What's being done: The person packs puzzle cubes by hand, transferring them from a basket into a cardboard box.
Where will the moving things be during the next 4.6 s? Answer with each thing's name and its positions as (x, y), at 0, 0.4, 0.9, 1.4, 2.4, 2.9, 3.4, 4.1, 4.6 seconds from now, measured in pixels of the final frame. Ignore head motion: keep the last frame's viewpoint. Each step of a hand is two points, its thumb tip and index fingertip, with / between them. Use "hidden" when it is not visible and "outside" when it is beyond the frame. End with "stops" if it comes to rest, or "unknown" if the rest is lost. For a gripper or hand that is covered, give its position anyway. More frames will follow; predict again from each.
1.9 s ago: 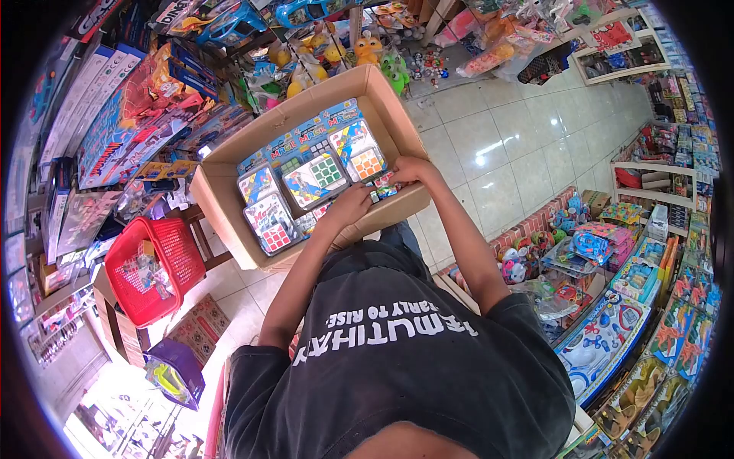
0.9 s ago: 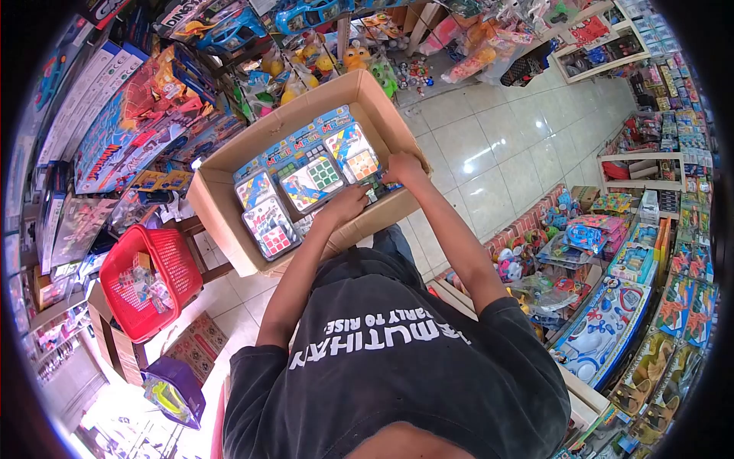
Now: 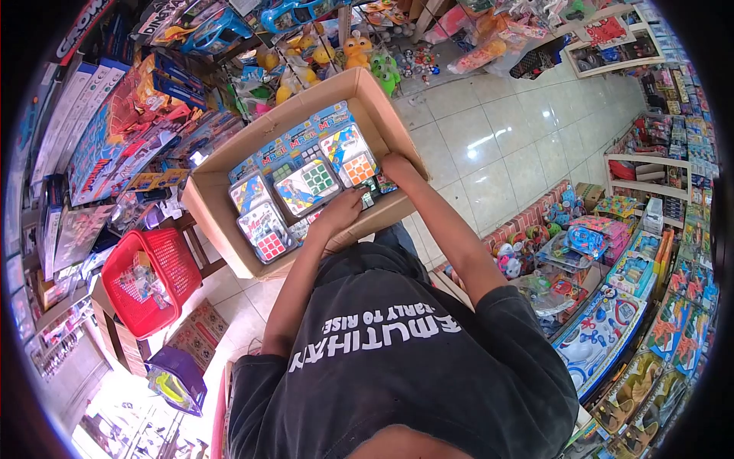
wrapped puzzle cube with blue face: hidden hidden hidden hidden hidden (153, 314) (153, 299) (153, 280) (137, 283)
left hand: (360, 201)/(368, 190) (360, 205)/(366, 198) (342, 262)/(352, 262) (333, 289)/(333, 284) (266, 344)/(268, 338) (178, 348)/(176, 340) (142, 305)/(140, 298) (156, 291)/(148, 272) (138, 284)/(138, 275)
right hand: (389, 169)/(391, 167) (403, 174)/(401, 170) (406, 243)/(404, 242) (385, 262)/(382, 259) (283, 307)/(284, 303) (181, 348)/(185, 346) (177, 270)/(172, 261) (157, 278)/(150, 264) (167, 260)/(160, 244)

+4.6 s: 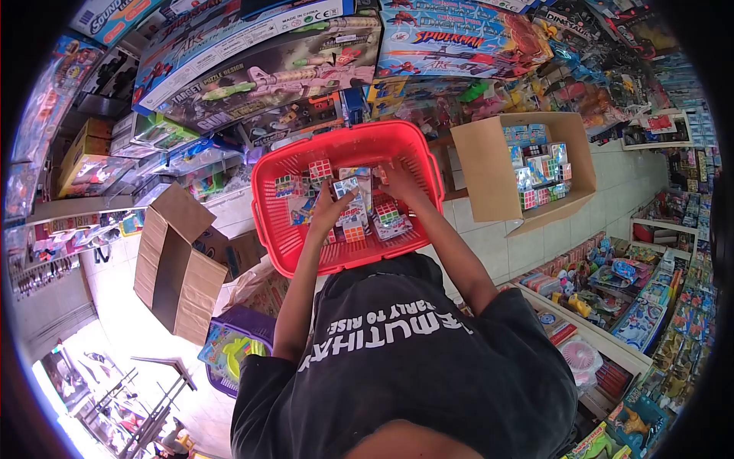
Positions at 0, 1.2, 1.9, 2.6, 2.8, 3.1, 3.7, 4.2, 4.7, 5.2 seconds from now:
wrapped puzzle cube with blue face: (346, 189) (468, 228) (533, 233) (517, 159) (513, 155) (515, 153) (531, 145) (525, 136) (502, 136) (516, 136)
wrapped puzzle cube with blue label: (377, 178) (501, 223) (550, 241) (550, 139) (536, 133) (514, 134) (508, 139) (537, 133) (515, 137) (524, 136)
left hand: (355, 190)/(340, 182) (479, 246)/(479, 215) (547, 243)/(542, 225) (533, 160)/(522, 150) (530, 155)/(518, 145) (531, 152)/(519, 144) (550, 147)/(533, 132) (541, 143)/(533, 122) (517, 146)/(513, 136) (531, 145)/(529, 135)
right hand: (380, 182)/(383, 161) (509, 229)/(509, 218) (553, 250)/(550, 226) (552, 146)/(552, 134) (532, 138)/(536, 125) (511, 141)/(514, 122) (514, 138)/(506, 123) (540, 141)/(532, 126) (518, 145)/(514, 131) (529, 141)/(525, 125)

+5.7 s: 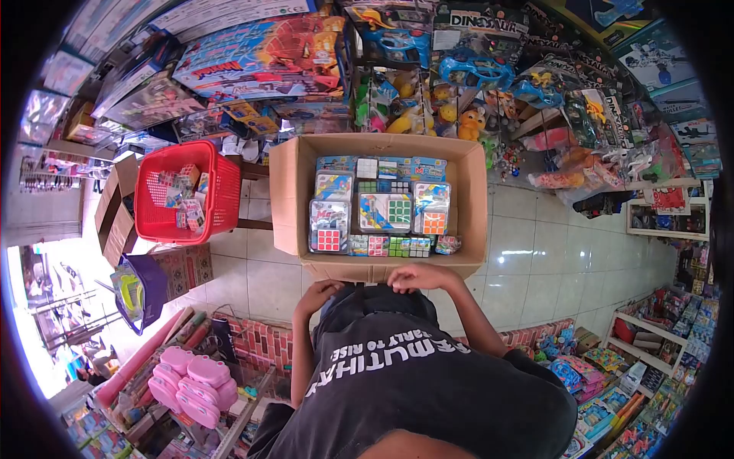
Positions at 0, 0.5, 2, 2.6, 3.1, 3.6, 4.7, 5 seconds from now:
wrapped multicolor puzzle cube: hidden hidden (175, 176) (185, 173) (176, 176) (142, 215) (135, 210) (137, 216)
wrapped multicolor puzzle cube: hidden hidden (140, 183) (160, 178) (140, 186) (134, 202) stops
left hand: (337, 286)/(343, 285) (300, 312)/(302, 311) (143, 197)/(140, 187) (164, 187)/(166, 172) (148, 193)/(142, 180) (137, 215)/(145, 200) (129, 212)/(141, 199) (127, 217)/(145, 203)
right hand: (396, 284)/(390, 284) (371, 284)/(379, 283) (179, 188)/(180, 178) (184, 179)/(195, 170) (182, 182)/(190, 172) (149, 206)/(150, 198) (182, 188)/(186, 178) (180, 195)/(182, 184)

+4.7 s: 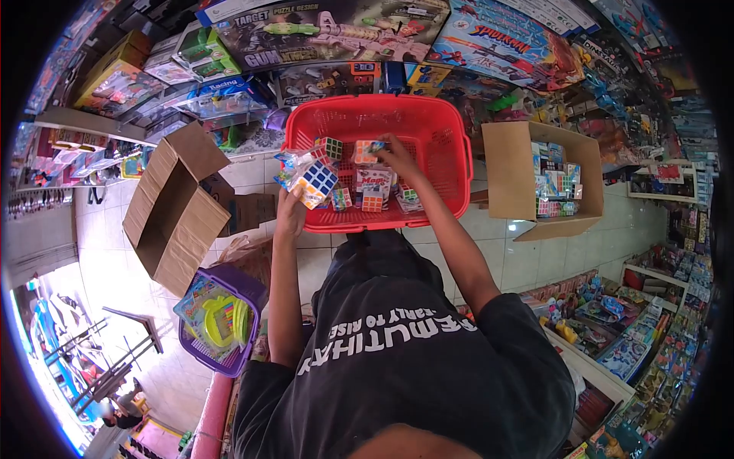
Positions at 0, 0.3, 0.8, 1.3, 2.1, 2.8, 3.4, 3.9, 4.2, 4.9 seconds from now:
wrapped puzzle cube with orange face: (368, 151) (422, 159) (489, 204) (552, 245) (586, 165) (538, 154) (530, 151) (513, 151) (511, 151) (517, 147)
wrapped multicolor puzzle cube: (314, 184) (343, 191) (469, 228) (542, 260) (569, 182) (573, 168) (577, 181) (573, 179) (564, 173) (561, 168)
wrapped multicolor puzzle cube: (296, 168) (328, 171) (463, 203) (546, 241) (569, 165) (569, 154) (573, 167) (567, 166) (559, 160) (556, 155)
left hand: (301, 188)/(308, 168) (319, 194)/(336, 173) (457, 224)/(456, 202) (539, 256)/(536, 239) (565, 178)/(559, 170) (570, 167)/(557, 159) (574, 181)/(565, 174) (569, 180)/(558, 171) (561, 175)/(549, 165) (558, 168)/(547, 159)
right hand: (374, 154)/(375, 143) (436, 160)/(428, 147) (505, 213)/(508, 192) (566, 258)/(567, 237) (592, 170)/(596, 164) (546, 154)/(546, 142) (541, 151)/(536, 146) (527, 153)/(525, 151) (524, 156)/(520, 154) (532, 155)/(527, 146)

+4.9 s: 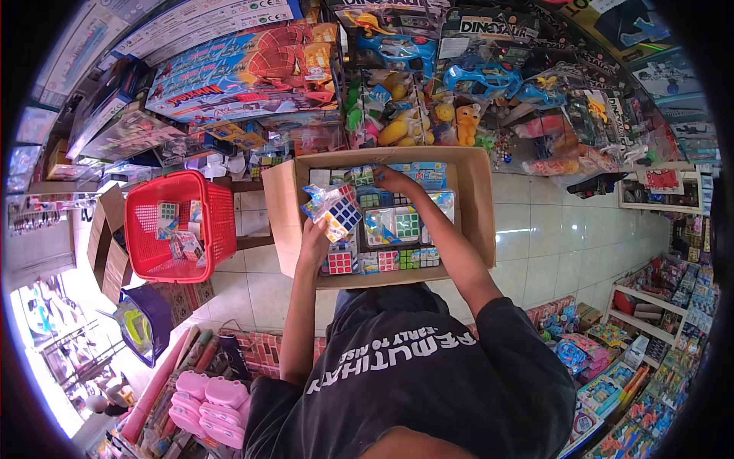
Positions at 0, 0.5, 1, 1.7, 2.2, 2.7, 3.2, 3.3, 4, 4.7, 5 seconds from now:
wrapped multicolor puzzle cube: (341, 216) (375, 211) (335, 196) (349, 187) (404, 172) (403, 178) (399, 175) (396, 174) (406, 175) stops
wrapped multicolor puzzle cube: (321, 200) (366, 179) (390, 173) (382, 175) stops
left hand: (324, 220)/(332, 203) (371, 216)/(370, 189) (324, 200)/(325, 187) (356, 201)/(346, 176) (403, 190)/(396, 160) (387, 193)/(384, 176) (387, 194)/(383, 178) (387, 194)/(383, 178) (391, 209)/(388, 196) (338, 315)/(339, 309) (295, 336)/(296, 330)
right hand: (372, 186)/(372, 173) (376, 176)/(374, 168) (396, 178)/(400, 160) (384, 178)/(388, 164) (402, 178)/(403, 163) (406, 178)/(412, 165) (397, 181)/(405, 179) (395, 182)/(402, 179) (419, 185)/(422, 171) (349, 316)/(352, 312) (344, 302)/(349, 295)

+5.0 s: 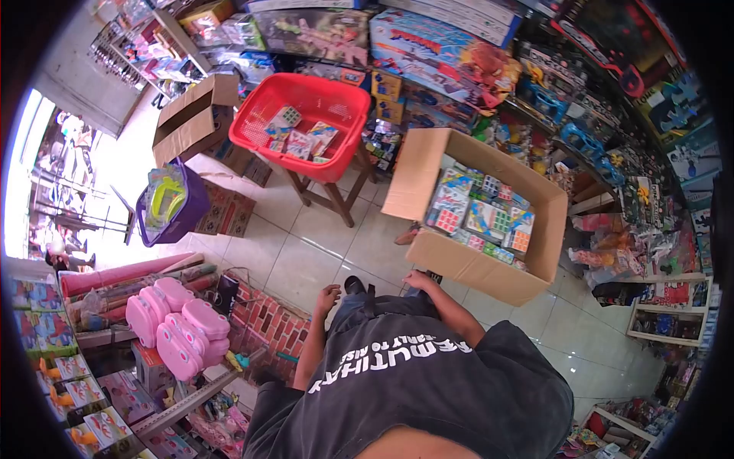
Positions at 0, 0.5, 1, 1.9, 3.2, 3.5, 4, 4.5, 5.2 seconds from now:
orange puzzle cube in Magic blister card: (299, 145) (299, 145) (299, 145) (300, 159) (304, 123) (347, 147) (432, 250) (489, 229) (501, 180)
wrapped puzzle cube with green and red faces: hidden (314, 162) (314, 162) (314, 162) (291, 135) (334, 165) (410, 269) (497, 271) (521, 205)
left hand: (337, 290)/(340, 286) (302, 264)/(306, 262) (254, 127)/(257, 124) (283, 168)/(292, 161) (283, 118)/(304, 124) (327, 146)/(346, 148) (409, 252)/(419, 253) (484, 225)/(492, 222) (490, 177)/(495, 174)
right hand: (399, 282)/(405, 280) (332, 240)/(334, 240) (298, 132)/(303, 132) (301, 164)/(308, 159) (319, 120)/(326, 117) (351, 167)/(366, 163) (406, 276)/(426, 267) (521, 275)/(510, 262) (523, 208)/(534, 201)

